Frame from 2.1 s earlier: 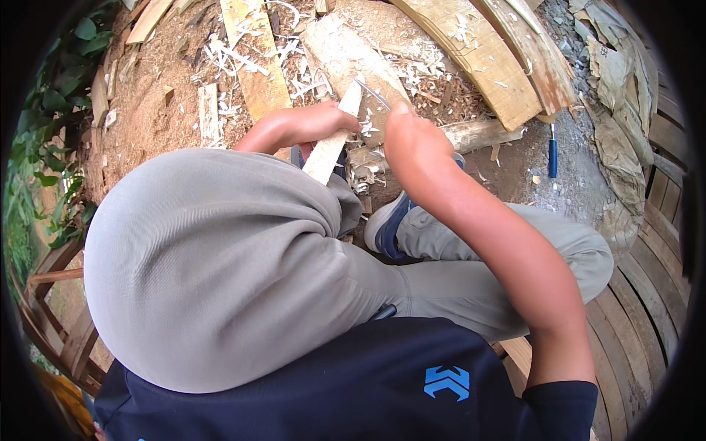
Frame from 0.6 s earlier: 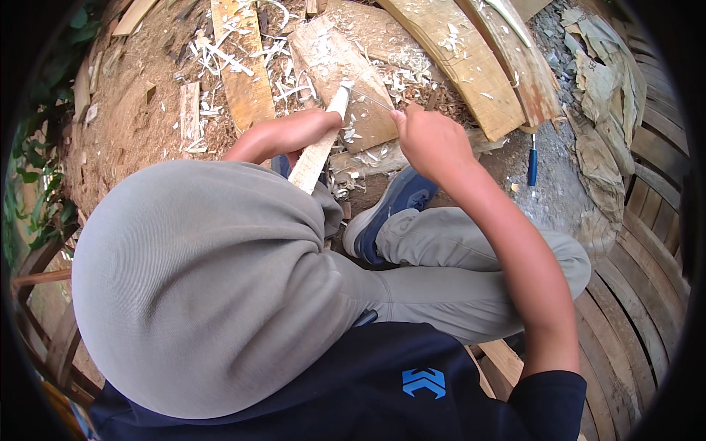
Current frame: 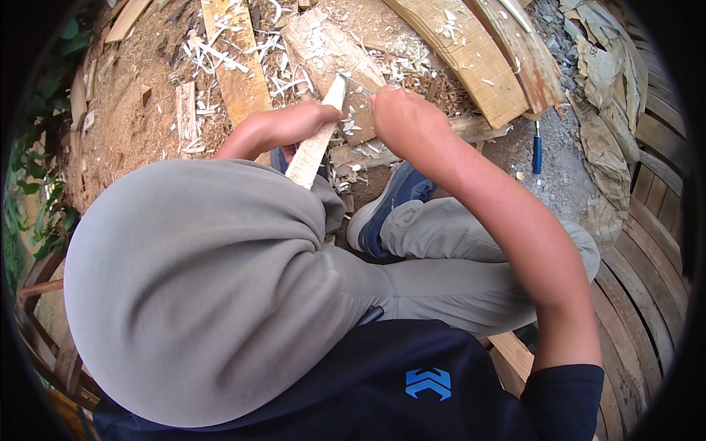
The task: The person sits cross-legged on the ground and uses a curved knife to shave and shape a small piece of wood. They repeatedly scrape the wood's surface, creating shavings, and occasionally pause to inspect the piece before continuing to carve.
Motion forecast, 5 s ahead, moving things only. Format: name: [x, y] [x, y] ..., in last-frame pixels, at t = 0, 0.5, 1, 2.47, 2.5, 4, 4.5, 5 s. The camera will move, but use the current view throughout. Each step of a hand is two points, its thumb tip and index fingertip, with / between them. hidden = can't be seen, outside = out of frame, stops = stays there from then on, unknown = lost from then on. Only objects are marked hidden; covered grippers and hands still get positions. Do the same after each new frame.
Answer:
pale tapered wood piece: [318, 135] [320, 130] [306, 134] [305, 125] stops
curved carving knife: [365, 90] [374, 97] [360, 104] [348, 76] [354, 80] [359, 91] [359, 98] [361, 86]
left hand: [343, 117]/[328, 129] [341, 111]/[336, 121] [325, 95]/[327, 121] [322, 97]/[327, 124] [322, 97]/[327, 124] [326, 99]/[329, 124] [326, 100]/[328, 124] [333, 100]/[335, 123]
right hand: [373, 101]/[389, 108] [384, 103]/[400, 113] [381, 138]/[391, 132] [366, 94]/[375, 94] [368, 92]/[380, 95] [365, 107]/[377, 114] [380, 136]/[386, 127] [373, 103]/[384, 106]

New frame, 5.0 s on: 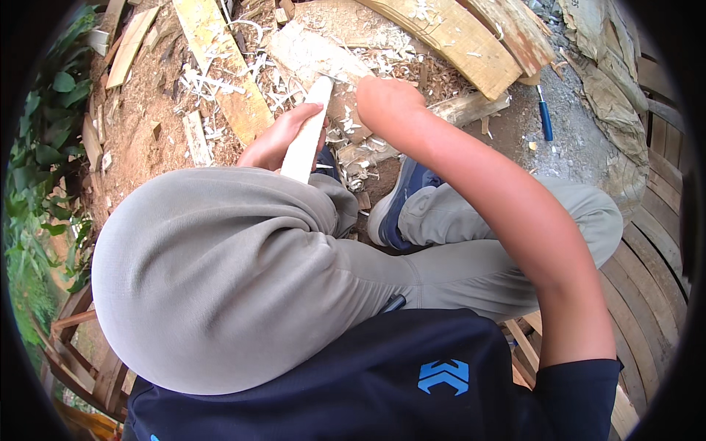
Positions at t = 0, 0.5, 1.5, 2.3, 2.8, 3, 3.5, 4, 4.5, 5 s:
curved carving knife: [349, 86] [346, 103] [348, 98] [348, 105] [343, 95] [351, 105] [345, 96] [342, 103] [319, 85] [342, 108]
left hand: [323, 104]/[330, 127] [318, 106]/[326, 127] [317, 106]/[327, 128] [315, 105]/[326, 132] [315, 103]/[329, 128] [312, 105]/[326, 127] [313, 104]/[327, 128] [313, 104]/[328, 128] [300, 103]/[322, 122] [304, 104]/[323, 125]
right hand: [363, 100]/[376, 100] [358, 120]/[372, 127] [363, 113]/[376, 118] [360, 121]/[376, 129] [348, 117]/[363, 120] [373, 129]/[377, 130] [354, 113]/[366, 118] [355, 121]/[367, 127] [343, 108]/[347, 106] [351, 125]/[366, 132]

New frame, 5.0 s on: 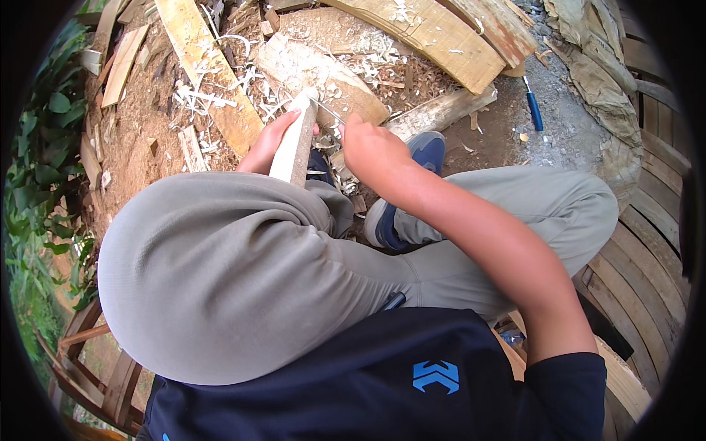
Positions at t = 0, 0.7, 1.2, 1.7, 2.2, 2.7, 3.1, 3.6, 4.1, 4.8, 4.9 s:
pale tapered wood piece: [295, 141] [291, 144] [295, 144] [288, 147] [295, 143] [268, 112] [243, 114] [221, 117] [224, 113] [208, 127] [210, 124]
curved carving knife: [333, 114] [325, 100] [334, 101] [328, 97] [339, 92] [436, 27] [503, 15] outside stops
thick brown wooden block: [321, 80] [321, 80] [321, 80] [321, 80] [321, 80] [321, 80] [321, 80] [309, 85] [302, 86] [293, 58] [314, 72]
left hand: [296, 112]/[316, 131] [286, 112]/[304, 119] [292, 113]/[309, 119] [286, 114]/[303, 117] [290, 113]/[307, 125] [266, 104]/[274, 99] [231, 102]/[235, 97] [207, 108]/[206, 101] [219, 101]/[217, 98] [197, 118]/[193, 112] [199, 116]/[196, 110]
right hand: [343, 130]/[358, 136] [348, 127]/[351, 124] [350, 129]/[353, 128] [345, 124]/[346, 126] [349, 102]/[368, 108] [458, 51]/[468, 45] [514, 38]/[520, 28] [348, 116]/[374, 83] [344, 110]/[366, 99] [374, 84]/[390, 53] [392, 99]/[405, 66]

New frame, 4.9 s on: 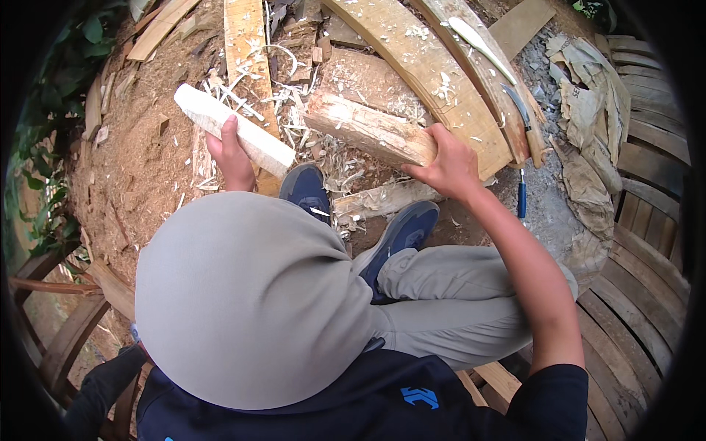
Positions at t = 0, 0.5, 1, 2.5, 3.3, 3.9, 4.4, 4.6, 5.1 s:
pale tapered wood piece: [235, 130] [220, 133] [227, 125] [204, 135] [208, 136] [192, 138] [189, 126] [189, 132] [163, 138]
thick brown wooden block: [370, 130] [419, 155] [468, 194] [461, 184] [345, 104] [380, 166] [348, 142] [343, 131] [378, 151]
left hand: [228, 118]/[225, 110] [214, 119]/[212, 117] [221, 113]/[218, 106] [193, 126]/[193, 118] [198, 125]/[198, 117] [183, 128]/[178, 119] [181, 117]/[178, 106] [180, 123]/[179, 115] [154, 132]/[151, 123]
right hand: [410, 167]/[430, 140] [457, 198]/[474, 169] [496, 209]/[510, 186] [474, 160]/[480, 157] [343, 72]/[359, 70] [438, 184]/[425, 138] [373, 178]/[381, 133] [371, 159]/[375, 118] [412, 186]/[421, 144]

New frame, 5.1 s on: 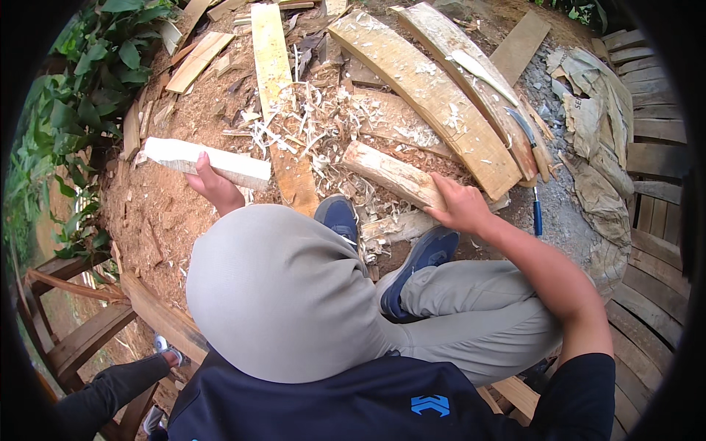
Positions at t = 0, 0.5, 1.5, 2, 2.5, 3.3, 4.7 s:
pale tapered wood piece: [207, 163] [197, 169] [119, 264] [132, 256] [177, 232] [179, 240] [189, 228]
thick brown wooden block: [395, 175] [355, 148] [326, 166] [284, 157] [312, 170] [285, 75] [325, 168]
left hand: [200, 157]/[197, 149] [187, 162]/[188, 156] [189, 242]/[178, 235] [177, 246]/[167, 241] [167, 234]/[160, 233] [166, 235]/[161, 239] [179, 225]/[172, 227]
right hand: [430, 210]/[436, 171] [395, 168]/[384, 130] [352, 177]/[353, 155] [322, 164]/[314, 135] [350, 181]/[342, 148] [326, 70]/[312, 43] [361, 171]/[346, 138]

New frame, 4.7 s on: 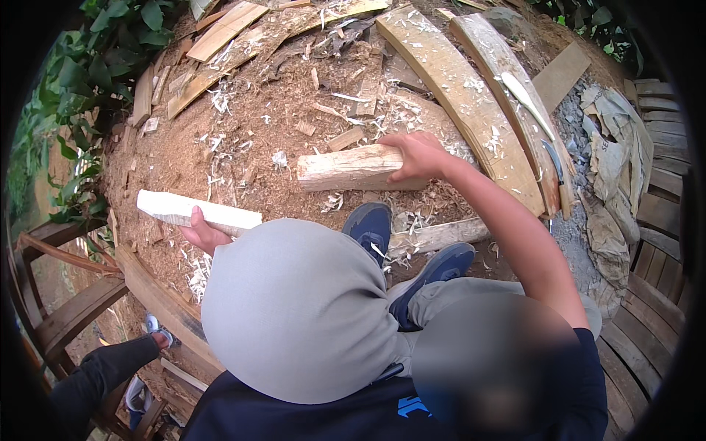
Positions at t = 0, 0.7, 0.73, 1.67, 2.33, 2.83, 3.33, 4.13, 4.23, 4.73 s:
pale tapered wood piece: [200, 214] [190, 226] [189, 227] [181, 225] [194, 128] [157, 162] [143, 180] [263, 144] [299, 138] [406, 69]
thick brown wooden block: [356, 169] [300, 48] [303, 44] [296, 68] [415, 171] [415, 181] [405, 184] [392, 184] [410, 191] [413, 186]
left hand: [190, 211]/[181, 210] [179, 222]/[171, 220] [180, 221]/[173, 220] [174, 222]/[166, 216] [198, 116]/[188, 106] [183, 161]/[175, 144] [173, 180]/[165, 160] [269, 137]/[256, 115] [306, 135]/[293, 117] [414, 85]/[403, 52]
right hand: [394, 179]/[382, 141] [327, 55]/[325, 35] [333, 55]/[330, 34] [324, 105]/[337, 82] [434, 187]/[442, 147] [430, 181]/[435, 153] [434, 212]/[433, 164] [422, 210]/[421, 178] [440, 210]/[442, 194] [572, 205]/[570, 190]

